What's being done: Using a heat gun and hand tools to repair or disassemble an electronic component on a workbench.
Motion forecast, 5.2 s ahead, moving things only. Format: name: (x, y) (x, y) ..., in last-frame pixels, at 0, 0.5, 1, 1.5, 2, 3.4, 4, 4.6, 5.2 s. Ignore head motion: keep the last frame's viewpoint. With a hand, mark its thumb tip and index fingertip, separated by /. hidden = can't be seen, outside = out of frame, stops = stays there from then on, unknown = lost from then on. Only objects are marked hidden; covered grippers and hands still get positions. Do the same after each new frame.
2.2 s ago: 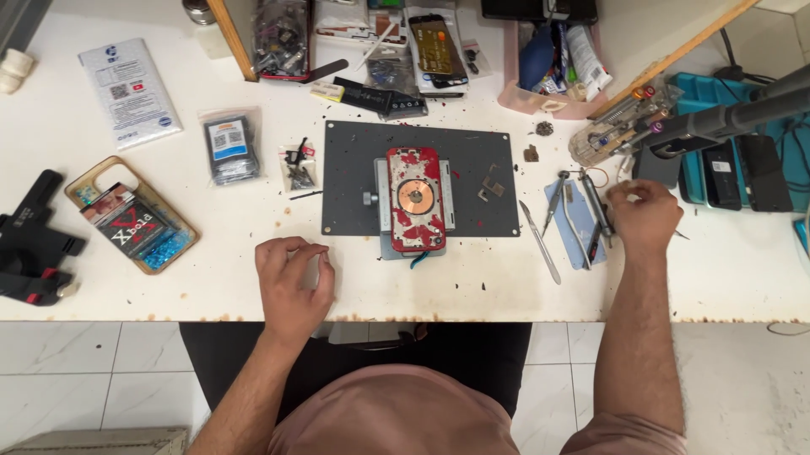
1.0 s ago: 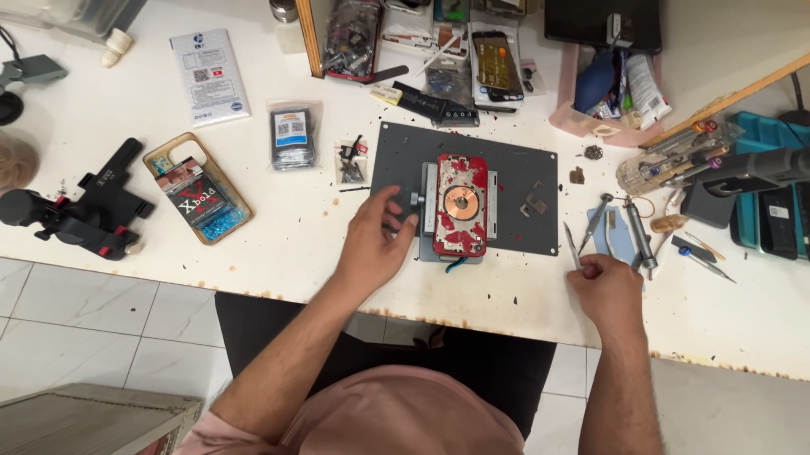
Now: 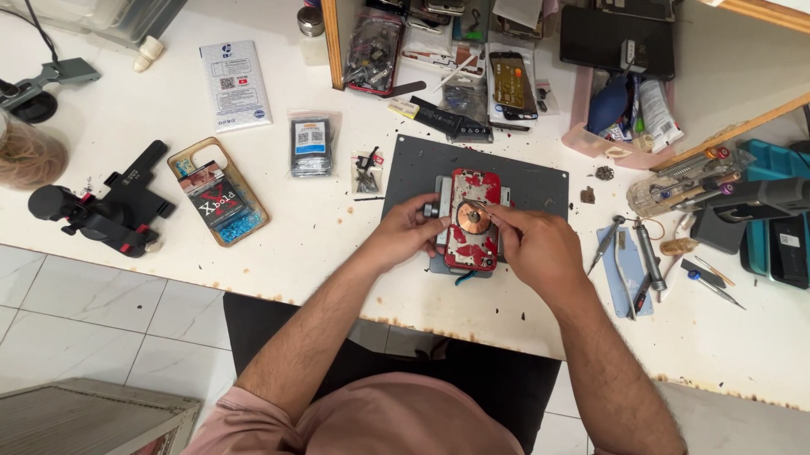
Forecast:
metal scalpel: (486, 211) (485, 210) (484, 205) (484, 202) (484, 201) (490, 203) (485, 201) (504, 196) (662, 295)
left hand: (446, 222)/(440, 202) (446, 221)/(443, 205) (447, 221)/(444, 205) (446, 222)/(443, 205) (445, 221)/(442, 205) (444, 221)/(442, 205) (443, 221)/(443, 205) (443, 215)/(440, 202) (395, 259)/(408, 252)
right hand: (500, 220)/(491, 209) (507, 223)/(487, 210) (511, 220)/(490, 206) (511, 212)/(493, 204) (509, 213)/(490, 203) (500, 208)/(491, 200) (500, 209)/(487, 201) (512, 204)/(508, 191) (669, 310)/(667, 296)

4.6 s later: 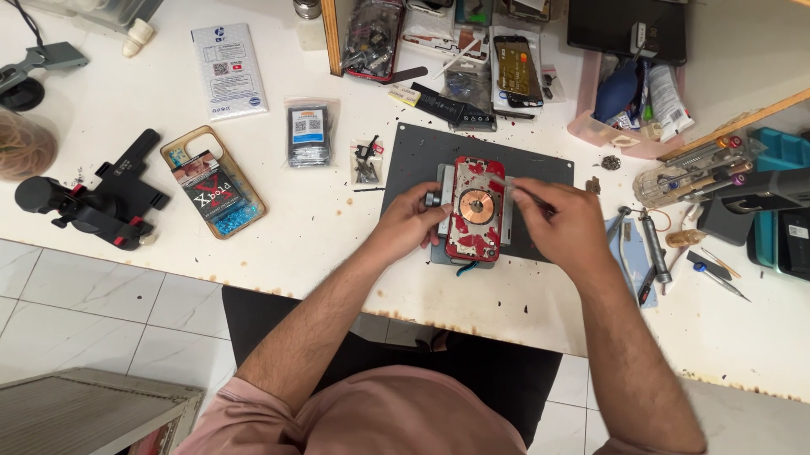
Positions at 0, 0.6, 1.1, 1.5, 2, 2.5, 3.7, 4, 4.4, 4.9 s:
metal scalpel: (511, 186) (671, 287) (579, 244) (703, 268) hidden hidden (697, 297) stops
white toothbrush: (624, 257) (624, 257) (624, 257) (624, 257) (624, 257) (624, 257) (611, 251) (612, 253) (545, 187) (524, 208)
bin with purple liner: hidden hidden hidden hidden hidden hidden (460, 339) (443, 343) (438, 372) (439, 365)
left hand: (447, 206)/(445, 192) (399, 251)/(412, 244) (435, 228)/(422, 201) (434, 370)/(432, 375) (439, 330)/(426, 326) (433, 302)/(423, 299) (403, 290)/(390, 285) (386, 324)/(379, 315) (369, 352)/(375, 352) (372, 347)/(377, 349)
right hand: (519, 194)/(515, 181) (677, 303)/(675, 288) (592, 267)/(592, 253) (700, 288)/(702, 274) (699, 271)/(705, 268) (679, 262)/(682, 280) (592, 274)/(591, 263) (597, 269)/(591, 254) (556, 211)/(552, 194) (535, 229)/(526, 211)

